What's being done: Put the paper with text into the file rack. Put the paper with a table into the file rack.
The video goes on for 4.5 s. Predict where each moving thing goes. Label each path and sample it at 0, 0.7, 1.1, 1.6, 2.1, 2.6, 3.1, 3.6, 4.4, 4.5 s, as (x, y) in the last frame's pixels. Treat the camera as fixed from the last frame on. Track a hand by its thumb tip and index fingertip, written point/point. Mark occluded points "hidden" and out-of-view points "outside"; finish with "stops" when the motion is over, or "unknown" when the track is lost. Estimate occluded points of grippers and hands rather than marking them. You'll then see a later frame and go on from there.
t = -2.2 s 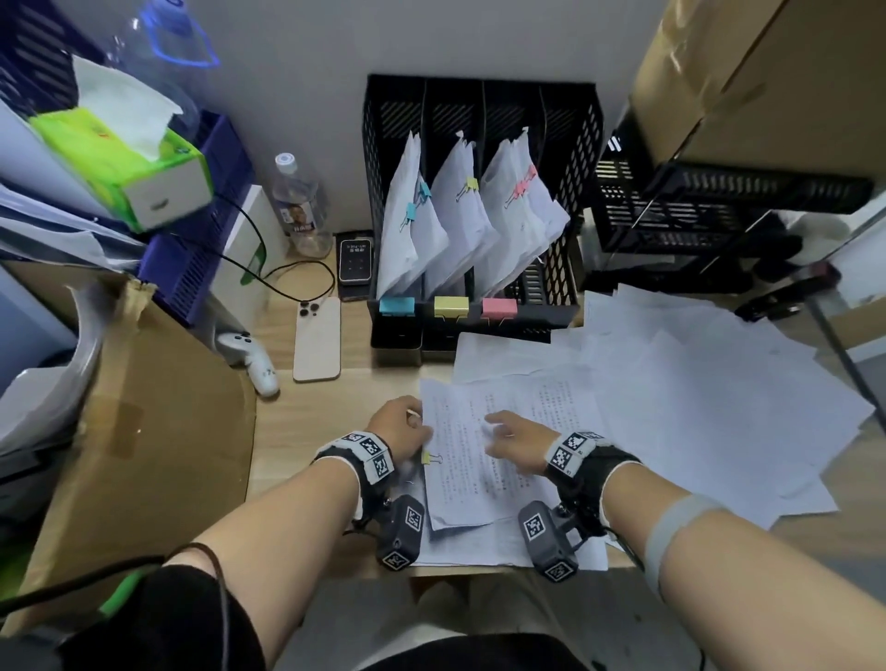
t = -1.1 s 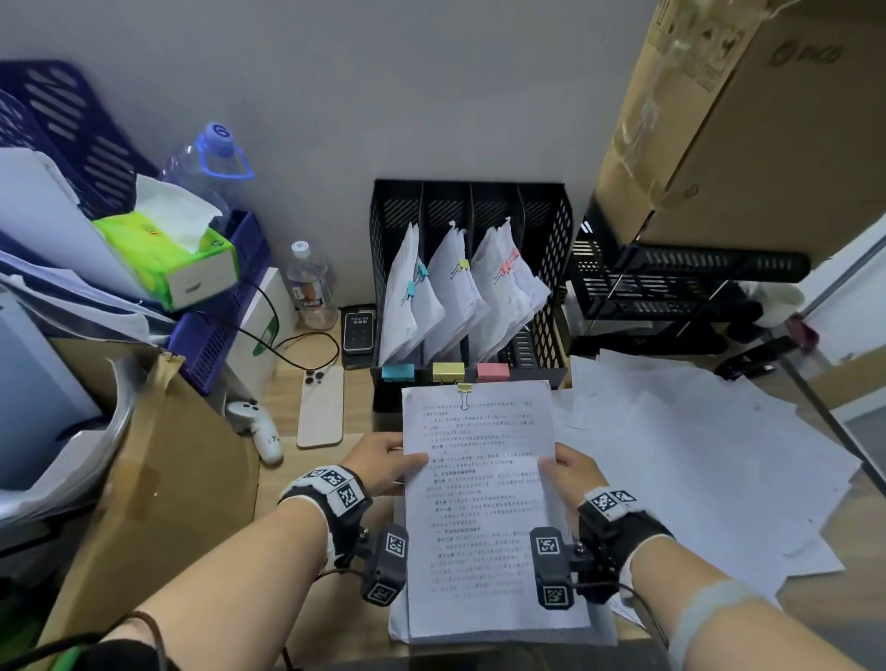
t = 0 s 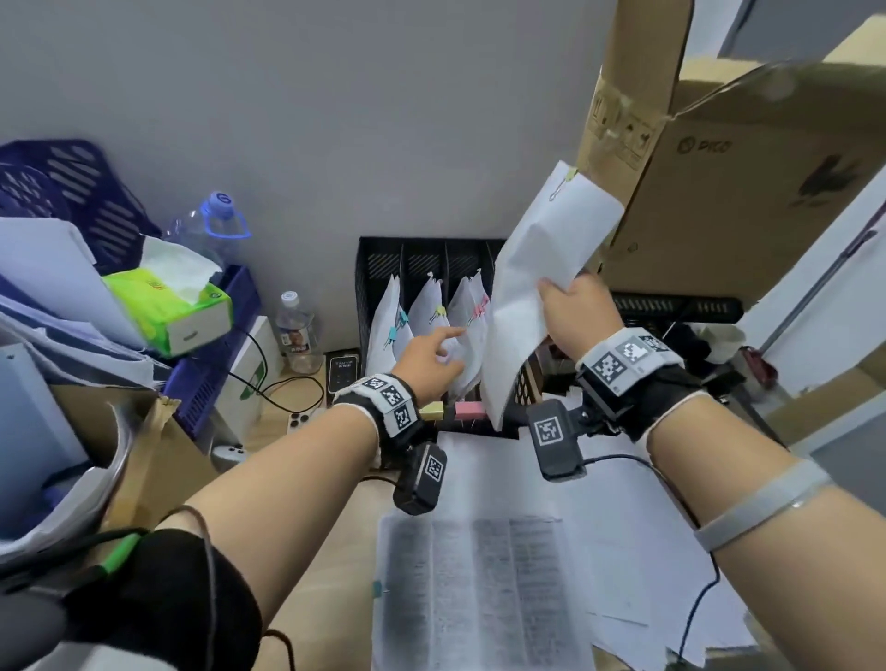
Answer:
text document with yellow clip: (533, 284) (467, 297) (450, 290) (438, 293) (448, 344) stops
table document with teal clip: (478, 595) (478, 595) (478, 595) (478, 595) (478, 595) (455, 607) (447, 579) (460, 553) (440, 366) (427, 329)
left hand: (463, 358)/(465, 331) (406, 351)/(395, 333) (402, 341)/(393, 327) (412, 343)/(406, 326) (441, 374)/(439, 354) (390, 567)/(369, 552) (404, 504)/(402, 499) (408, 479)/(404, 473) (404, 361)/(406, 368) (392, 324)/(392, 343)
right hand: (545, 281)/(539, 284) (489, 272)/(482, 274) (467, 288)/(468, 301) (440, 330)/(440, 342) (442, 411)/(440, 421) (467, 549)/(463, 519) (485, 515)/(484, 518) (513, 509)/(516, 517) (510, 356)/(528, 335) (486, 334)/(509, 307)

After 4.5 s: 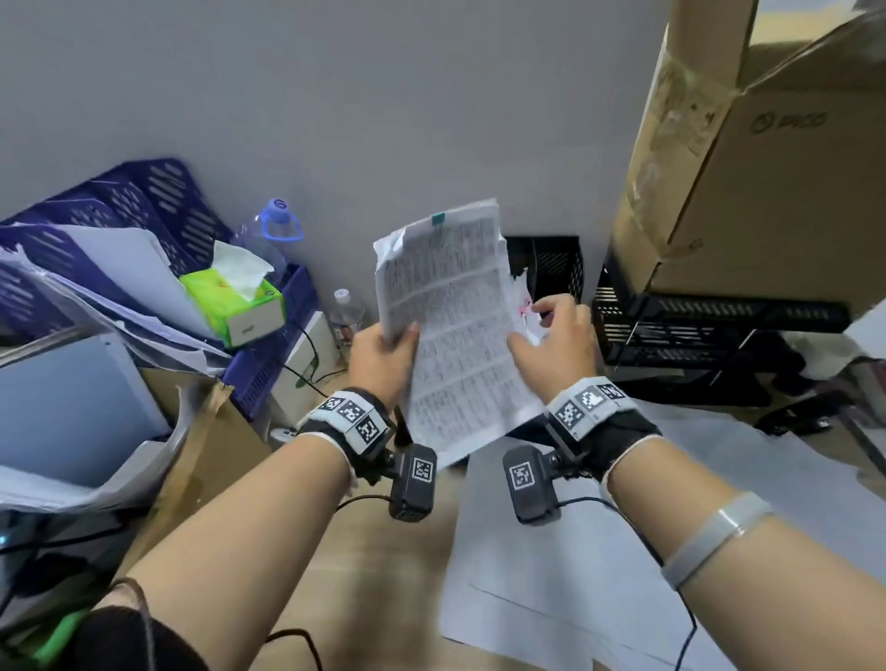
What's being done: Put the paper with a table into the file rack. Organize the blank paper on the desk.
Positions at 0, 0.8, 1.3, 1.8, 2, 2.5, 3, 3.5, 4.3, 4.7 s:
table document with teal clip: (454, 329) (468, 261) (420, 292) (425, 277) (425, 275) (433, 283) (432, 307) (439, 356) stops
bunch of blank white sheets: (616, 540) (616, 540) (616, 540) (616, 540) (616, 540) (616, 540) (616, 540) (616, 540) (607, 522) (582, 519)
left hand: (418, 323)/(418, 341) (433, 382)/(428, 351) (379, 351)/(383, 332) (385, 345)/(397, 322) (385, 339)/(395, 318) (385, 337)/(394, 318) (392, 340)/(398, 318) (418, 363)/(418, 340) (502, 516)/(496, 508) (515, 509)/(500, 499)
right hand: (513, 336)/(540, 309) (475, 272)/(487, 256) (452, 292)/(447, 273) (448, 283)/(430, 250) (448, 276)/(432, 243) (452, 263)/(434, 252) (431, 324)/(431, 335) (457, 405)/(451, 413) (594, 584)/(601, 545) (595, 539)/(616, 483)

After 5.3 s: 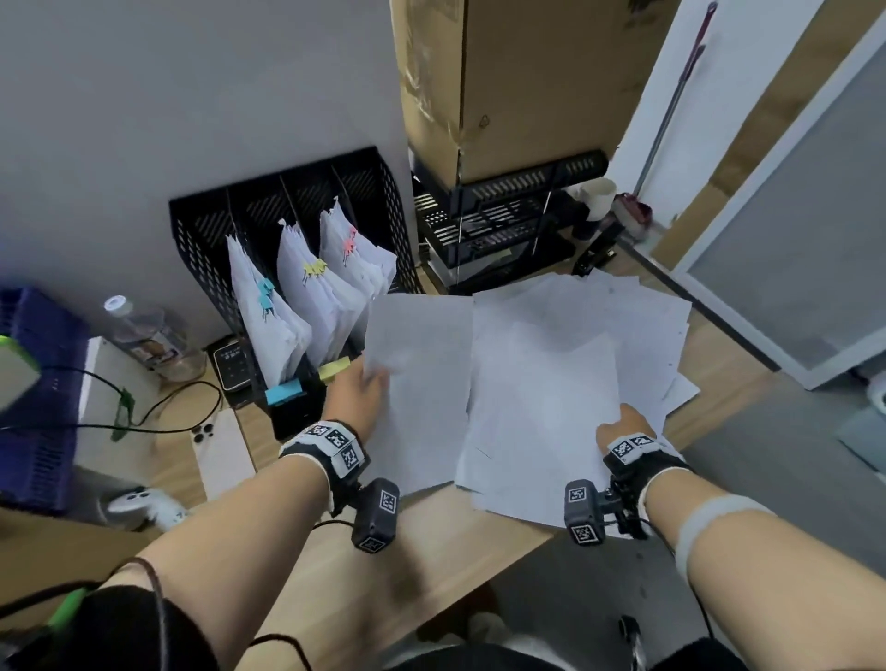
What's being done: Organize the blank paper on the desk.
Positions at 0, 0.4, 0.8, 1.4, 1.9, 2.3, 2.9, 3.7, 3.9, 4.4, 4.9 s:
bunch of blank white sheets: (464, 394) (472, 326) (552, 413) (565, 380) (617, 361) (611, 356) (635, 245) (646, 276) (645, 284) (610, 321) (574, 359)
left hand: (381, 371)/(390, 371) (414, 298)/(409, 319) (497, 385)/(492, 378) (508, 398)/(478, 376) (571, 348)/(550, 352) (557, 357)/(539, 344) (558, 286)/(558, 266) (597, 278)/(588, 266) (604, 291)/(563, 275) (524, 341)/(514, 342) (519, 378)/(493, 378)
right hand: (612, 430)/(609, 431) (618, 423)/(633, 412) (596, 437)/(607, 449) (603, 415)/(606, 411) (659, 375)/(660, 377) (649, 377)/(636, 366) (649, 263)/(686, 253) (663, 312)/(665, 294) (669, 325)/(664, 298) (658, 301)/(647, 299) (622, 361)/(620, 345)

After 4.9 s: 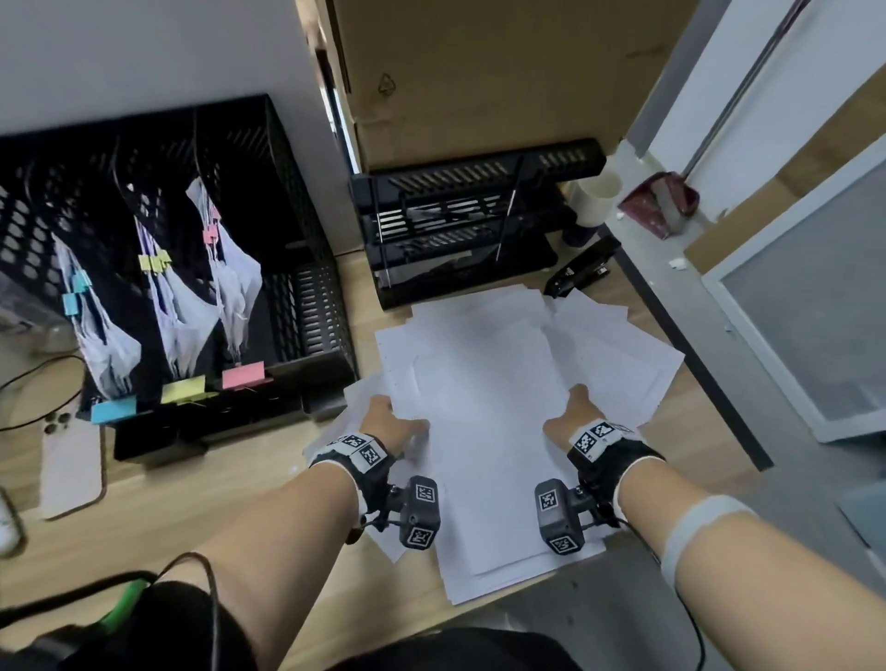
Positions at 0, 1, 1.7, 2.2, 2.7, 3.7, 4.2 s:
bunch of blank white sheets: (487, 429) (537, 460) (480, 419) (466, 405) (464, 391) (533, 398) (533, 369)
left hand: (432, 424)/(407, 414) (516, 439)/(490, 407) (432, 438)/(415, 447) (429, 411)/(422, 395) (418, 399)/(407, 382) (460, 413)/(465, 397) (425, 377)/(433, 381)
right hand: (564, 429)/(571, 402) (585, 523)/(594, 522) (570, 427)/(567, 413) (531, 437)/(535, 404) (544, 440)/(527, 410) (579, 408)/(604, 347) (633, 333)/(621, 320)

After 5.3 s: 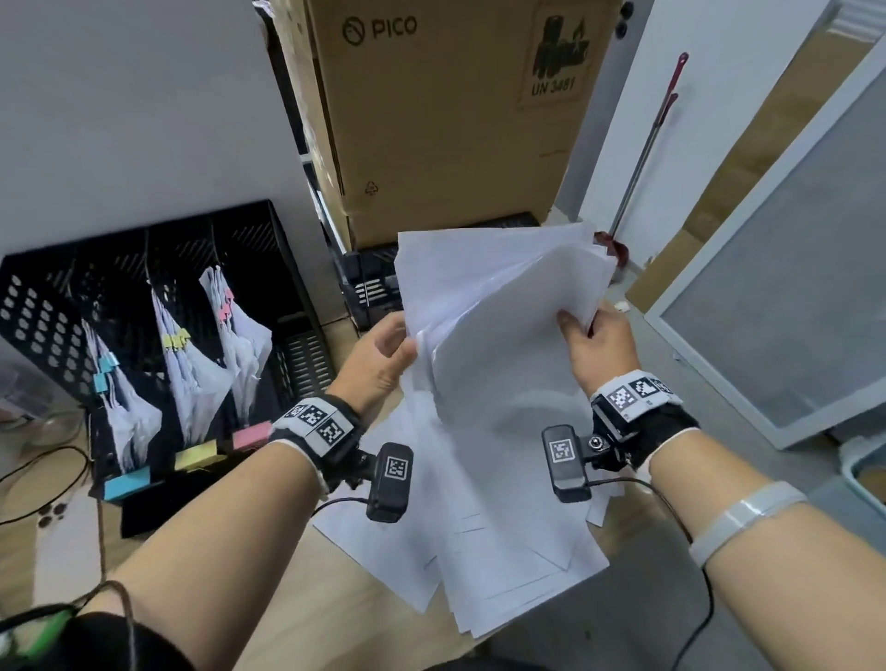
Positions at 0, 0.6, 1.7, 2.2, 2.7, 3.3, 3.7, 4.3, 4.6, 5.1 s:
bunch of blank white sheets: (505, 360) (505, 382) (467, 435) (448, 426) (453, 396) (427, 415) (437, 414) (492, 382) (503, 396) (499, 403)
left hand: (428, 337)/(428, 318) (471, 391)/(456, 389) (449, 427)/(421, 417) (415, 424)/(411, 415) (399, 420)/(395, 393) (382, 431)/(367, 391) (403, 448)/(393, 415) (446, 385)/(441, 373) (439, 410)/(423, 393) (401, 419)/(369, 402)
right hand: (561, 312)/(560, 313) (555, 396)/(572, 364) (512, 443)/(518, 427) (508, 459)/(494, 441) (489, 411)/(494, 394) (478, 431)/(476, 412) (489, 444)/(485, 435) (519, 400)/(519, 404) (533, 394)/(551, 405) (546, 408)/(546, 402)

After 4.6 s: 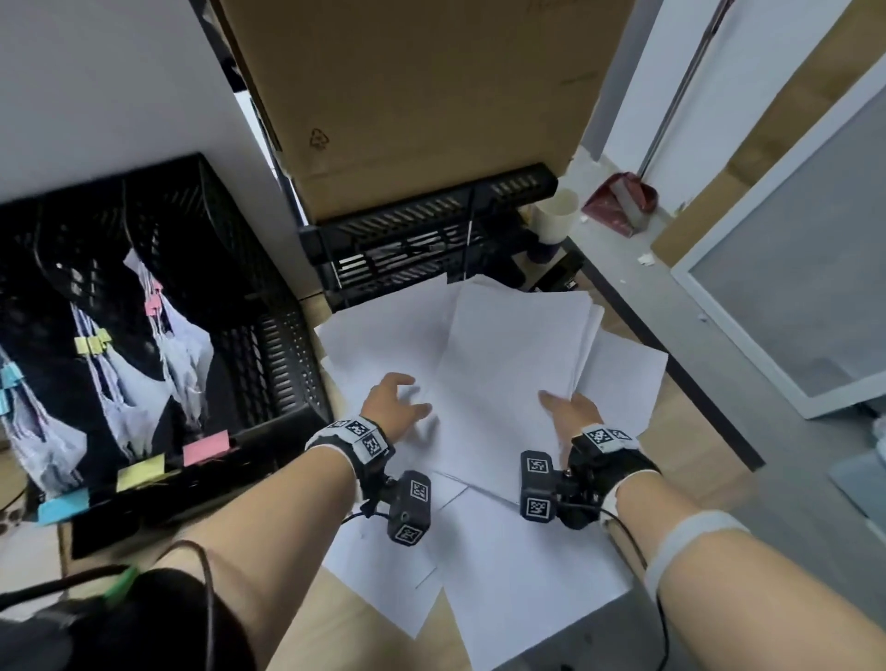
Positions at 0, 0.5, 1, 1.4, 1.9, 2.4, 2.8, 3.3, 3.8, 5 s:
bunch of blank white sheets: (505, 390) (501, 400) (524, 407) (484, 469) (463, 473) (498, 373) (527, 459) (547, 473) (547, 391) (488, 520)
left hand: (431, 408)/(414, 385) (388, 416)/(352, 394) (403, 420)/(382, 406) (405, 445)/(389, 435) (420, 454)/(384, 447) (436, 412)/(429, 374) (470, 475)/(407, 352) (493, 487)/(487, 404) (506, 386)/(497, 374) (452, 522)/(431, 524)
right hand: (541, 392)/(562, 401) (556, 410)/(556, 400) (580, 417)/(581, 402) (554, 465)/(554, 447) (522, 444)/(533, 413) (578, 409)/(580, 384) (595, 490)/(596, 458) (611, 493)/(615, 464) (606, 396)/(606, 388) (575, 487)/(582, 466)

